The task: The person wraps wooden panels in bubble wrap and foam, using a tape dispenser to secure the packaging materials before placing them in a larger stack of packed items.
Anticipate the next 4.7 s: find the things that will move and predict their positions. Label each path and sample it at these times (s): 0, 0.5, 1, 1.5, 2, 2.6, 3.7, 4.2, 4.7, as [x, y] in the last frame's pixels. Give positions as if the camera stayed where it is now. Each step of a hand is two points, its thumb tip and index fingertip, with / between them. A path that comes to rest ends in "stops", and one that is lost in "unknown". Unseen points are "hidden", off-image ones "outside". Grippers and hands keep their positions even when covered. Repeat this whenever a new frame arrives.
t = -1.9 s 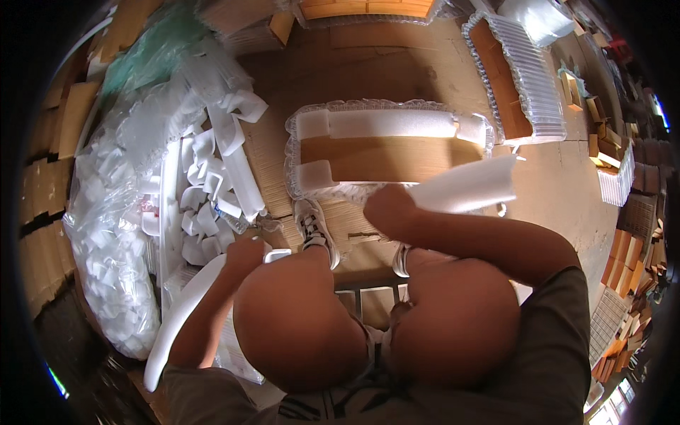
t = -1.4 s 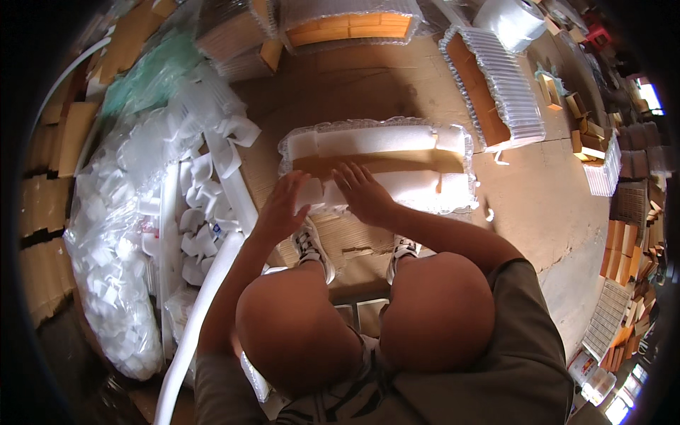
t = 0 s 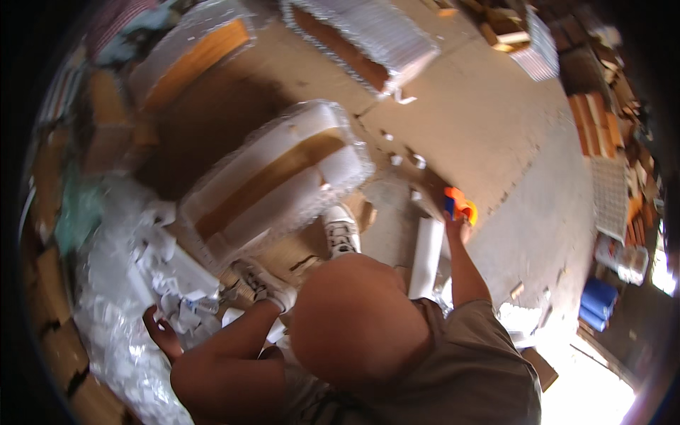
blue and orange tape dispenser: [459, 205] [417, 174] [364, 177] [321, 174] [350, 168] [311, 126] [310, 94] [310, 106] [323, 114]
left hand: [159, 323]/[153, 307] [221, 259]/[216, 218] [317, 243]/[316, 212] [290, 145]/[292, 144] [279, 72]/[280, 81] [305, 97]/[306, 107] [329, 129]/[330, 132] [313, 110]/[315, 115] [290, 131]/[292, 117]
right hand: [446, 214]/[460, 214] [416, 206]/[432, 178] [367, 212]/[373, 174] [338, 198]/[334, 155] [358, 178]/[365, 177] [321, 127]/[326, 139] [310, 63]/[325, 99] [316, 77]/[322, 109] [338, 82]/[324, 104]

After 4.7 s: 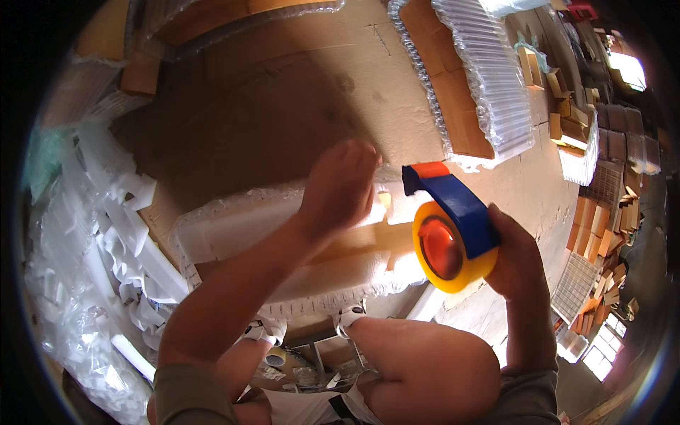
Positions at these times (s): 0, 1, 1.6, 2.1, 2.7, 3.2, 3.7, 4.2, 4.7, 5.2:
wooden box in air-cushion wrap: [308, 250] [308, 250] [308, 250] [308, 250] [322, 240] [318, 213] [324, 209] [330, 213] [291, 180] [297, 220]
blue and orange tape dispenser: [452, 223] [422, 311] [421, 325] [419, 326] [409, 318] [423, 308] [408, 284] [405, 268] [398, 245] [413, 308]
short white foam edge strip: [324, 276] [324, 276] [324, 276] [324, 276] [315, 276] [310, 251] [309, 248] [319, 243] [309, 250] [309, 250]
left hand: [370, 185]/[381, 166] [375, 217]/[382, 203] [372, 289]/[395, 276] [393, 281]/[415, 258] [365, 272]/[393, 255] [378, 237]/[397, 211] [377, 240]/[394, 211] [381, 241]/[414, 238] [356, 213]/[382, 204] [383, 267]/[388, 254]
right hand: [494, 204]/[455, 206] [431, 320]/[418, 322] [429, 340]/[416, 336] [425, 342]/[417, 337] [411, 335]/[410, 325] [426, 328]/[425, 312] [411, 300]/[410, 288] [405, 274]/[404, 266] [388, 243]/[388, 244] [413, 313]/[415, 310]

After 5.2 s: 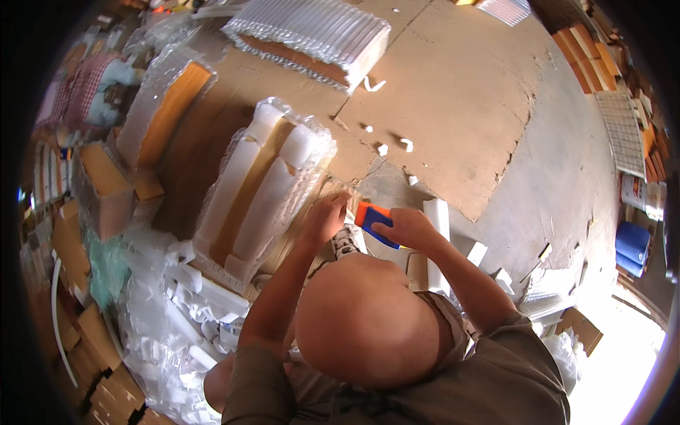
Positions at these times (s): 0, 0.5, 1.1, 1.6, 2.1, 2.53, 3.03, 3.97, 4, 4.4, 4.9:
blue and orange tape dispenser: [378, 224] [329, 234] [307, 231] [265, 215] [214, 201] [206, 200] [199, 179] [199, 191] [199, 193] [205, 202] [230, 206]
left hand: [341, 205]/[343, 194] [282, 232]/[298, 230] [275, 221]/[285, 222] [187, 177]/[195, 180] [211, 164]/[215, 170] [207, 167]/[213, 172] [242, 163]/[246, 174] [255, 173]/[260, 174] [252, 170]/[261, 174] [214, 195]/[211, 186] [281, 232]/[250, 214]
right hand: [373, 227]/[390, 227] [346, 249]/[338, 218] [317, 243]/[312, 220] [270, 223]/[284, 218] [210, 202]/[231, 203] [184, 206]/[221, 199] [176, 167]/[215, 180] [188, 173]/[206, 193] [188, 174]/[206, 194] [198, 182]/[207, 201] [215, 194]/[224, 205]

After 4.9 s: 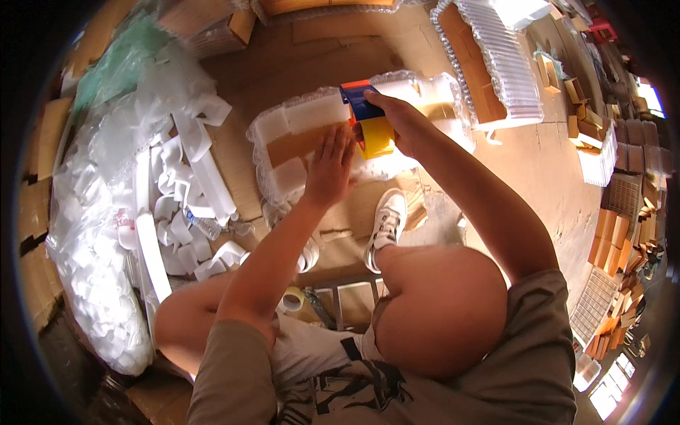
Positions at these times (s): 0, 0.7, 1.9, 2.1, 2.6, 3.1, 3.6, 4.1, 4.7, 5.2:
wooden box in air-cushion wrap: [356, 130] [365, 90] [356, 81] [360, 84] [372, 86] [358, 91] [359, 89] [407, 106] [410, 112] [410, 112]
blue and orange tape dispenser: [367, 117] [404, 200] [369, 149] [387, 158] [427, 192] [426, 195] [434, 192] [438, 195] [414, 190] [369, 134]
left hand: [357, 177]/[352, 138] [358, 115]/[350, 85] [337, 55]/[345, 39] [341, 67]/[350, 49] [357, 120]/[366, 88] [369, 160]/[371, 139] [281, 118]/[269, 119] [352, 178]/[347, 170] [373, 167]/[382, 177] [313, 127]/[317, 133]
right hand: [368, 93]/[358, 110] [410, 207]/[405, 208] [367, 143]/[368, 159] [385, 147]/[383, 165] [431, 186]/[422, 201] [431, 192]/[421, 204] [440, 194]/[430, 201] [455, 209]/[448, 203] [433, 204]/[436, 192] [368, 134]/[386, 143]

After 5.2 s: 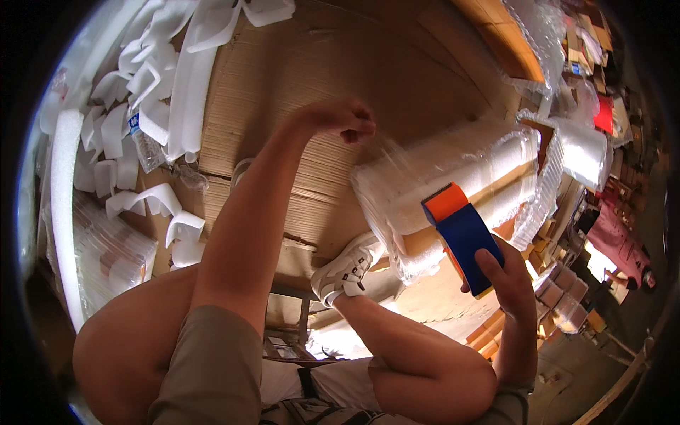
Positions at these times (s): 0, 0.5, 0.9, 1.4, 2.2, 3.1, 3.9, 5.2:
wooden box in air-cushion wrap: [446, 186] [446, 186] [446, 186] [446, 186] [466, 195] [470, 188] [457, 173] [470, 178]
blue and orange tape dispenser: [463, 236] [443, 210] [443, 218] [442, 224] [438, 307] [438, 306] [400, 253] [412, 305]
left hand: [378, 135]/[374, 141] [384, 159]/[380, 156] [387, 175]/[393, 166] [402, 210]/[379, 177] [394, 218]/[414, 196] [415, 251]/[452, 245] [386, 251]/[414, 244] [402, 172]/[422, 146]
right hand: [473, 250]/[465, 253] [461, 212]/[451, 224] [463, 212]/[447, 227] [452, 214]/[436, 230] [440, 321]/[439, 316] [439, 318]/[435, 310] [398, 257]/[396, 256] [403, 304]/[414, 310]

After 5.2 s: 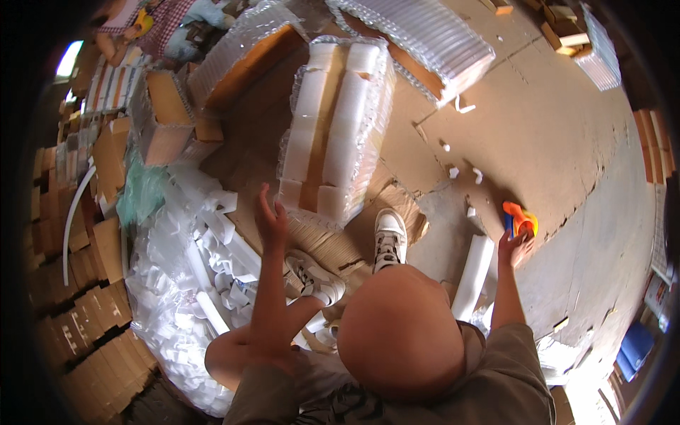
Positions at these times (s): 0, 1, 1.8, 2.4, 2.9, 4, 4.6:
wooden box in air-cushion wrap: [335, 130] [245, 116] outside [282, 388] [289, 386] [300, 383] [241, 397]
long white foam edge strip: [214, 314] [214, 314] [214, 314] [214, 314] [250, 373] [223, 297] [203, 339]
left hand: [280, 202]/[270, 186] [246, 211]/[202, 201] outside/[257, 411] [300, 380]/[299, 369] [304, 382]/[306, 368] outside outside
right hand: [509, 230]/[526, 225] [334, 107]/[333, 100] outside [262, 408]/[259, 412] [234, 331]/[217, 340] [245, 281]/[235, 275] [222, 384]/[215, 366]

